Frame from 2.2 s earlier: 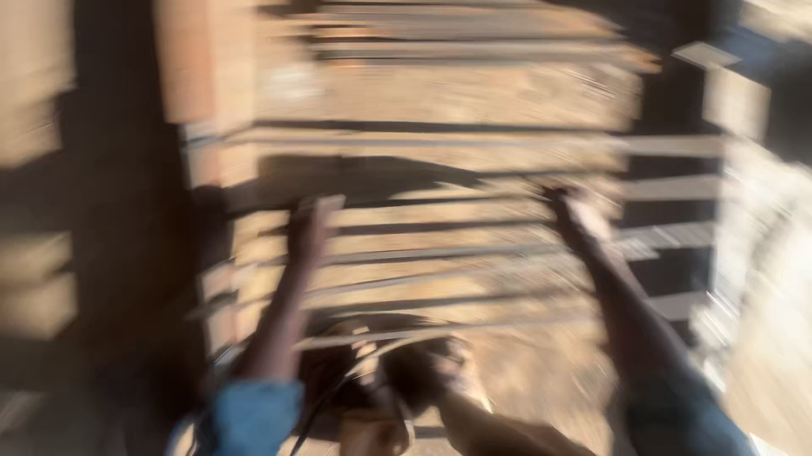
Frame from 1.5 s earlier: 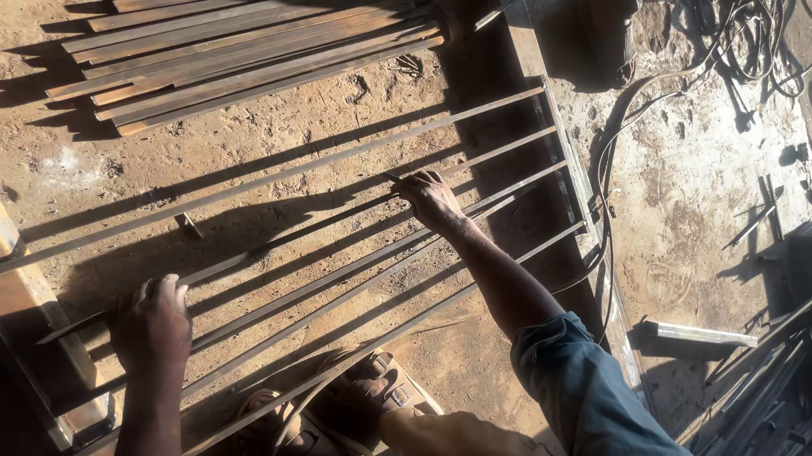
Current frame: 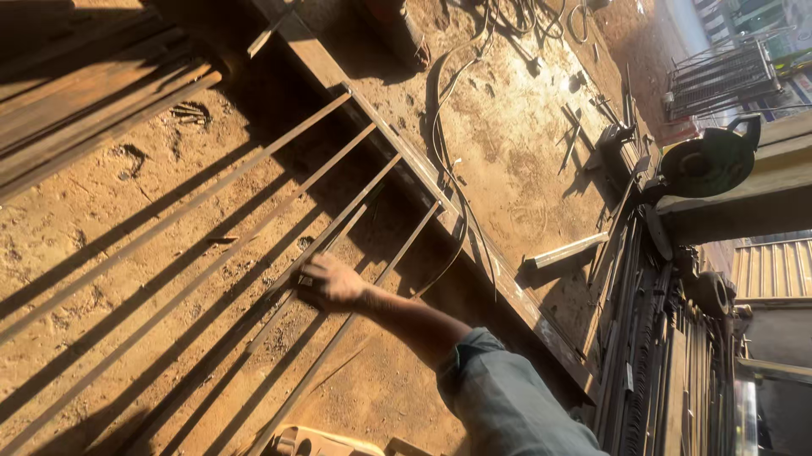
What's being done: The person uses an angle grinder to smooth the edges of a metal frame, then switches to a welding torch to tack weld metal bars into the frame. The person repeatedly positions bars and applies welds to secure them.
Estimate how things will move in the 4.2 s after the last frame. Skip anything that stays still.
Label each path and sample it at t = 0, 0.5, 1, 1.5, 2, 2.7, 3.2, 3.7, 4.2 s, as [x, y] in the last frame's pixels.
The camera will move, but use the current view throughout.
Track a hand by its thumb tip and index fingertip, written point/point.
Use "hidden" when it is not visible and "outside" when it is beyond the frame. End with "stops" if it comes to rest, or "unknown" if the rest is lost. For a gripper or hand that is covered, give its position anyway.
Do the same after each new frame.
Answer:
thin square steel bar: [260, 305] [221, 353] [221, 353] [221, 353] [221, 353] [221, 353] [221, 353] [246, 326] [241, 326]
thin square steel bar: [260, 337] [288, 351] [274, 368] [234, 419] outside stops
right hand: [280, 295]/[265, 283] [307, 310]/[297, 308] [347, 284]/[344, 281] [343, 266]/[346, 268] [323, 267]/[321, 262] outside [213, 329]/[207, 325] [230, 327]/[224, 325] [225, 332]/[223, 326]

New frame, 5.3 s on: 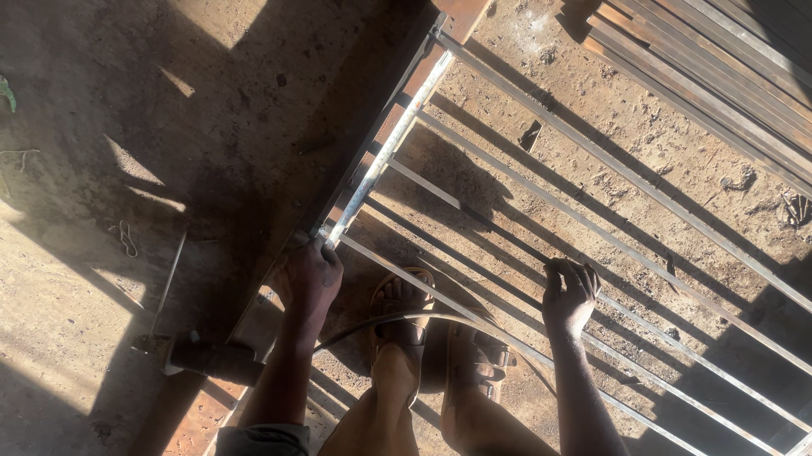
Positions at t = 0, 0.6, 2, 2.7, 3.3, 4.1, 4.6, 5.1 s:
thin square steel bar: [599, 296] [593, 293] [579, 292] [590, 293] [593, 292] [711, 284] [683, 282] [630, 276]
small tape measure: [322, 255] [294, 299] [289, 315] [291, 312] [290, 306] hidden hidden [272, 243]
left hand: [324, 247]/[325, 242] [300, 286]/[300, 290] [293, 311]/[294, 318] [293, 304]/[292, 310] [292, 297]/[291, 301] unknown
right hand: [552, 264]/[552, 263] [552, 263]/[552, 263] [557, 263]/[557, 261] [583, 274]/[579, 270] [583, 270]/[579, 265] [563, 264]/[554, 240] [557, 268]/[547, 247] [567, 281]/[561, 265]

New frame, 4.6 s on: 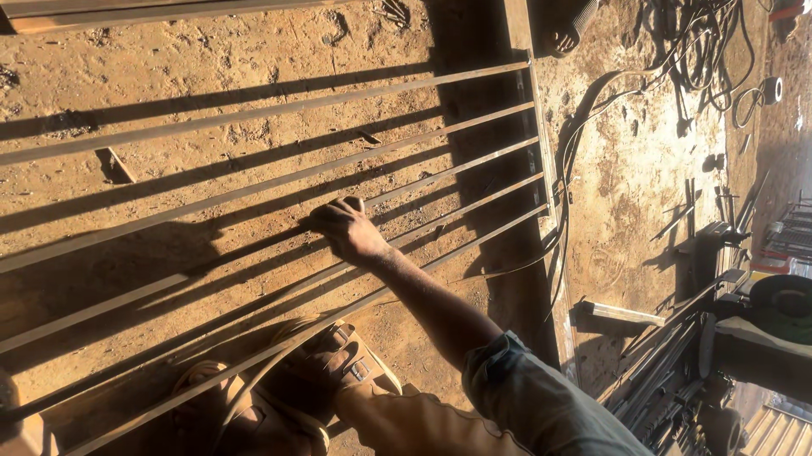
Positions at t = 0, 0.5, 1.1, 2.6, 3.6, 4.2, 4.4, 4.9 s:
thin square steel bar: [298, 231] [328, 218] [333, 201] [337, 198] [338, 197] [347, 196] [356, 198] [364, 197]
small tape measure: hidden outside outside outside outside outside outside [73, 410]
right hand: [315, 223]/[285, 221] [341, 215]/[326, 206] [313, 208]/[314, 206] [309, 205]/[308, 204] [309, 207]/[306, 205] [312, 208]/[307, 204] [310, 211]/[306, 209] [303, 214]/[299, 210]

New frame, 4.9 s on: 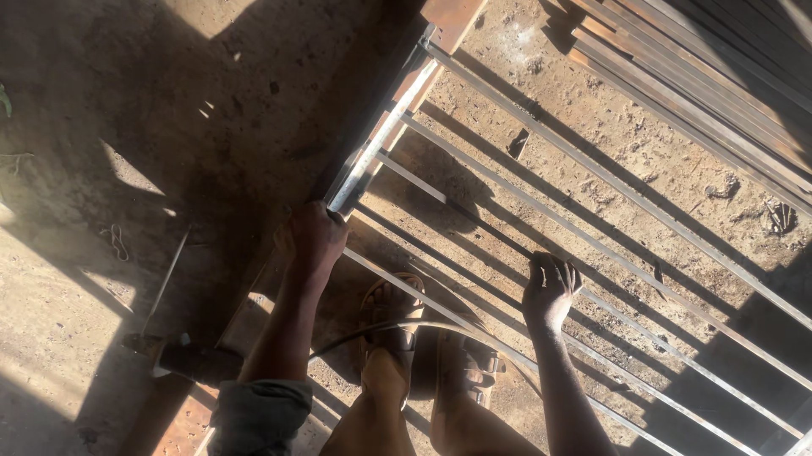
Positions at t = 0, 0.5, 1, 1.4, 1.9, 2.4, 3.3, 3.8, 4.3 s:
small tape measure: [330, 218] [332, 219] [336, 217] [337, 218] [337, 218] [335, 218] [335, 217] [289, 288] [282, 302]
left hand: [332, 215]/[327, 218] [333, 217]/[324, 214] [336, 217]/[325, 212] [336, 217]/[324, 209] [336, 217]/[324, 209] [336, 217]/[322, 207] [336, 217]/[324, 210] [294, 276]/[295, 283] [284, 296]/[282, 300]
right hand: [536, 260]/[535, 255] [531, 260]/[533, 256] [509, 247]/[514, 243] [514, 246]/[514, 241] stops

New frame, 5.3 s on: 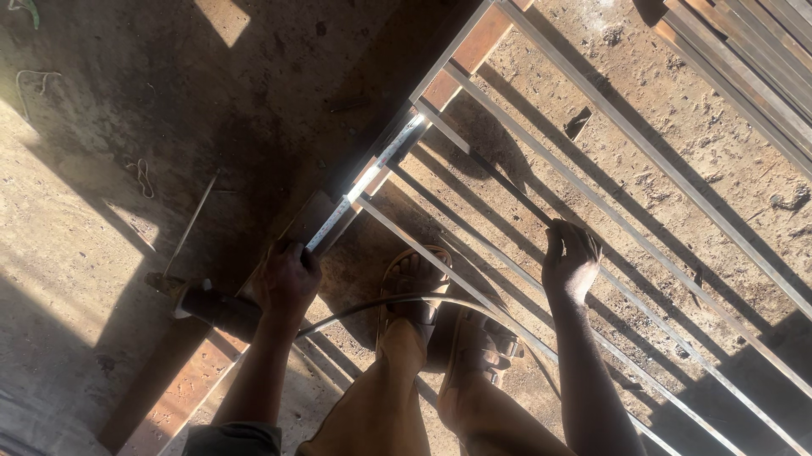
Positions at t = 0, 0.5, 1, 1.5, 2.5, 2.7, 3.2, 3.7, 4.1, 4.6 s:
thin square steel bar: [612, 279] [599, 272] [590, 266] [589, 264] [598, 274] [598, 272] [601, 274] [597, 271] stops
small tape measure: [303, 257] [305, 268] [373, 238] stops
black welding electrode holder with rod: [212, 305] [212, 305] [216, 305] [204, 265] [234, 208] [229, 205] [241, 189] [248, 202] [282, 224] [335, 221]
left hand: [306, 252]/[302, 253] [323, 264]/[288, 242] [209, 281]/[205, 280] [214, 256]/[206, 240] [241, 190]/[243, 196] [236, 185]/[240, 188] [245, 170]/[249, 166] [260, 195]/[256, 153] [312, 244]/[292, 196] [350, 251]/[317, 202]

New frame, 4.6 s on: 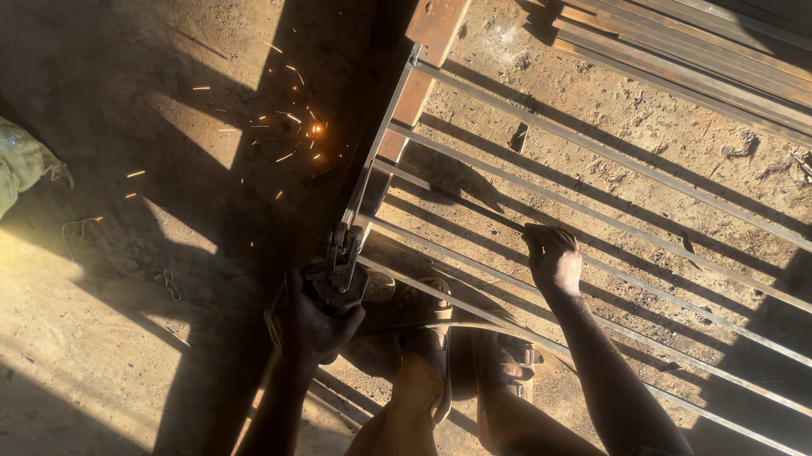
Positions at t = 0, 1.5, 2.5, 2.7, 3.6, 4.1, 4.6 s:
small tape measure: [378, 286] [378, 286] [378, 286] [378, 286] [367, 277] [408, 306] [424, 312]
black welding electrode holder with rod: [335, 279] [332, 276] [276, 265] [277, 262] stops
left hand: [355, 302]/[316, 267] [352, 290]/[307, 252] [298, 271]/[243, 252] [310, 268]/[272, 247] [396, 281]/[373, 257] [427, 316]/[416, 295] [439, 321]/[438, 299]
right hand: [528, 236]/[527, 231] [524, 233]/[525, 224] [528, 235]/[528, 230] [529, 235]/[529, 231] [547, 274]/[559, 261] [408, 313]/[399, 298] [402, 312]/[396, 285]

